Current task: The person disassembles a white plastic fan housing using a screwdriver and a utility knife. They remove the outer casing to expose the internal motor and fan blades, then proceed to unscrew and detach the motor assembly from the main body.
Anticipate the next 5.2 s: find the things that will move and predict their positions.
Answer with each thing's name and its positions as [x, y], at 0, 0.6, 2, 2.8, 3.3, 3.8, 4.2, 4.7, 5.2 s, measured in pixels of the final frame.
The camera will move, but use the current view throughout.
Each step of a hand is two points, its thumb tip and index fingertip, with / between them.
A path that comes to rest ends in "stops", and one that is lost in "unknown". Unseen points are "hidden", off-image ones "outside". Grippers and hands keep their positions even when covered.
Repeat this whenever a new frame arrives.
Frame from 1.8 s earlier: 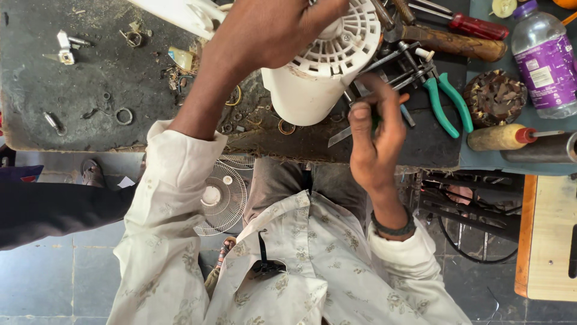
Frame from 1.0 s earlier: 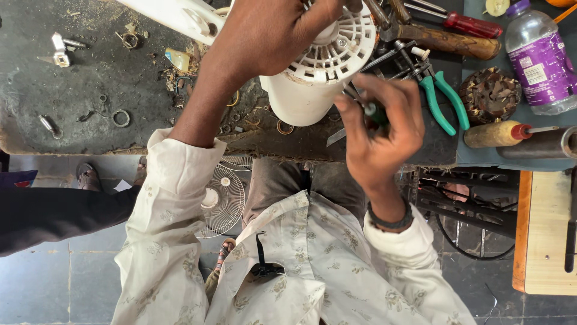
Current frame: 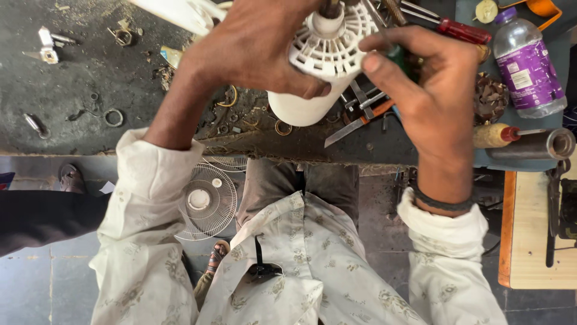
white table fan body with motor: [182, 15] [178, 15] [180, 14] [190, 4] outside outside outside outside outside
white plastic motor cover: [302, 103] [300, 107] [306, 109] [326, 103] [326, 103] [329, 105] [332, 106] [331, 105] [325, 105]
green-handled screwdriver: [392, 51] [379, 85] [383, 97] [384, 109] [385, 117] [371, 108] [378, 104] [396, 100] [388, 104]
right hand: [371, 60]/[367, 50] [363, 91]/[382, 82] [367, 97]/[380, 87] [412, 7]/outside [376, 114]/[368, 119] [367, 102]/[357, 114] [374, 98]/[371, 109] [390, 90]/[402, 106] [389, 94]/[388, 99]

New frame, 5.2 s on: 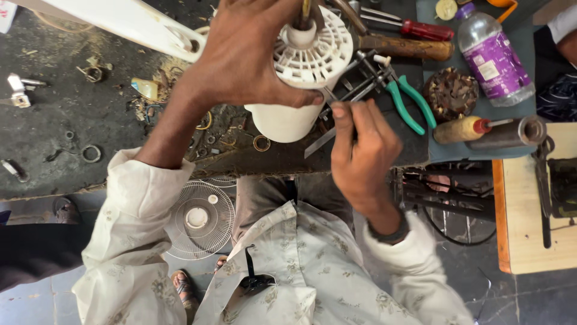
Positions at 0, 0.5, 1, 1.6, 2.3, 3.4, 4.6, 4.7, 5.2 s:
white table fan body with motor: [149, 25] [144, 25] [149, 31] [143, 33] [152, 32] [108, 25] [135, 27] [133, 31] [117, 53]
green-handled screwdriver: [341, 108] [341, 108] [340, 108] [350, 104] [338, 105] hidden [361, 110] [347, 111] [345, 111]
left hand: [308, 96]/[299, 19] [307, 99]/[297, 16] [306, 107]/[298, 9] [305, 105]/[300, 8] [311, 103]/[303, 8] [260, 96]/[290, 15] [245, 77]/[257, 4] [233, 91]/[236, 5] [184, 77]/[176, 51]
right hand: [338, 99]/[341, 103] [326, 103]/[322, 107] [335, 100]/[333, 111] [339, 98]/[355, 103] [339, 106]/[335, 109] [331, 96]/[336, 90] [304, 114]/[364, 51] [292, 120]/[357, 51] [286, 115]/[348, 40]

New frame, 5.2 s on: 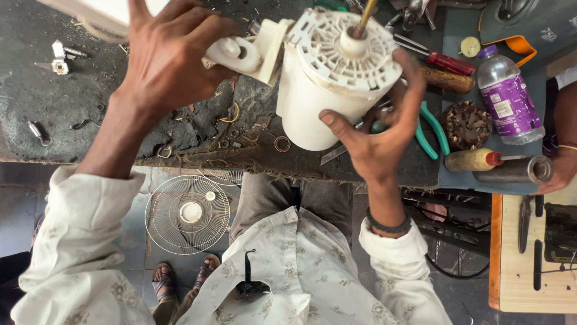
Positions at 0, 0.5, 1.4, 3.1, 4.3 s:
white table fan body with motor: [171, 32] [149, 91] [157, 94] stops
white plastic motor cover: [320, 108] [311, 82] [309, 74] [295, 75] [300, 79]
green-handled screwdriver: [380, 122] [379, 53] [377, 49] [280, 37] hidden
left hand: [221, 66]/[221, 40] [214, 95]/[207, 59] [265, 85]/[243, 39] [257, 82]/[242, 45] [258, 79]/[244, 52]
right hand: [322, 117]/[396, 56] [332, 77]/outside [346, 51]/[377, 4] [275, 34]/[278, 28] unknown

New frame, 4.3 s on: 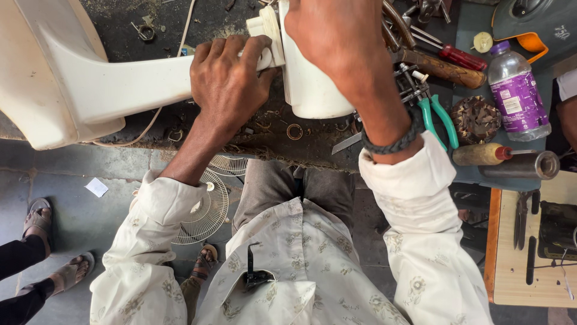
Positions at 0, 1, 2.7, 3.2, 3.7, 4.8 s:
white plastic motor cover: [316, 72] [327, 48] [334, 62] [321, 71] [321, 75] [320, 63]
green-handled screwdriver: hidden [313, 50] [293, 51] hidden hidden hidden

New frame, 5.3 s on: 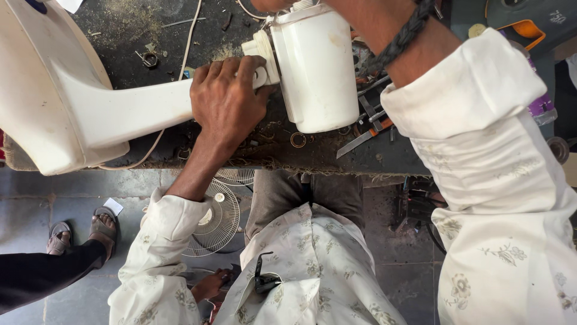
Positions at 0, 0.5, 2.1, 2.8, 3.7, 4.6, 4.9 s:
white table fan body with motor: [176, 101] [176, 105] [177, 102] [162, 100] [125, 94] [155, 104] [164, 105]
white plastic motor cover: [317, 72] [320, 78] [321, 79] [330, 82] [323, 86] [443, 85] [431, 77]
green-handled screwdriver: hidden hidden [385, 38] [316, 144] [322, 142] [425, 167] [410, 159]
left hand: [271, 89]/[258, 64] [269, 89]/[256, 65] [272, 85]/[256, 61] [250, 77]/[245, 54] [235, 58]/[220, 20] [254, 90]/[240, 63] [256, 93]/[243, 64]
right hand: [282, 37]/[280, 30] [297, 11]/[301, 9] [387, 10]/[391, 5] [285, 141]/[357, 92] [300, 128]/[359, 76] [429, 143]/[465, 102] [414, 136]/[447, 94]

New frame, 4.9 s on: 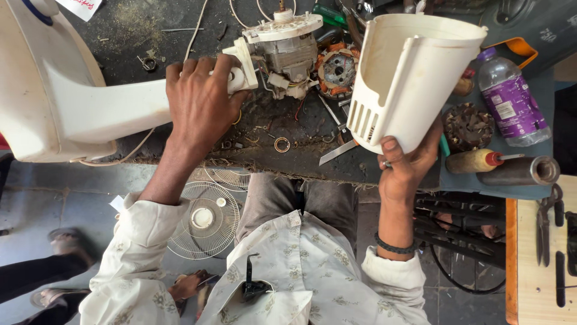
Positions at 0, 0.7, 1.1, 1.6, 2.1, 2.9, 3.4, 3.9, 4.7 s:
white table fan body with motor: [153, 103] [146, 110] [146, 110] [146, 110] [146, 110] [146, 110] [146, 110] [154, 105] [147, 141]
white plastic motor cover: [410, 83] [325, 87] [306, 94] [56, 239] [178, 221] [209, 209] stops
green-handled screwdriver: [389, 164] hidden hidden [327, 157] [330, 159] [328, 159] [326, 149] [328, 137] [334, 131]
left hand: [243, 96]/[230, 67] [305, 163]/[266, 74] [265, 138]/[229, 99] [85, 273]/[6, 302] [187, 216]/[158, 224] [190, 208]/[177, 207] [198, 140]/[195, 135] outside/[268, 9] [308, 40]/[303, 32]
right hand: [390, 140]/[428, 101] [307, 158]/[378, 115] [307, 149]/[368, 123] [310, 138]/[346, 111] [317, 136]/[342, 115] [320, 133]/[341, 115] [331, 133]/[334, 109] [314, 130]/[324, 115] [323, 127]/[329, 119]

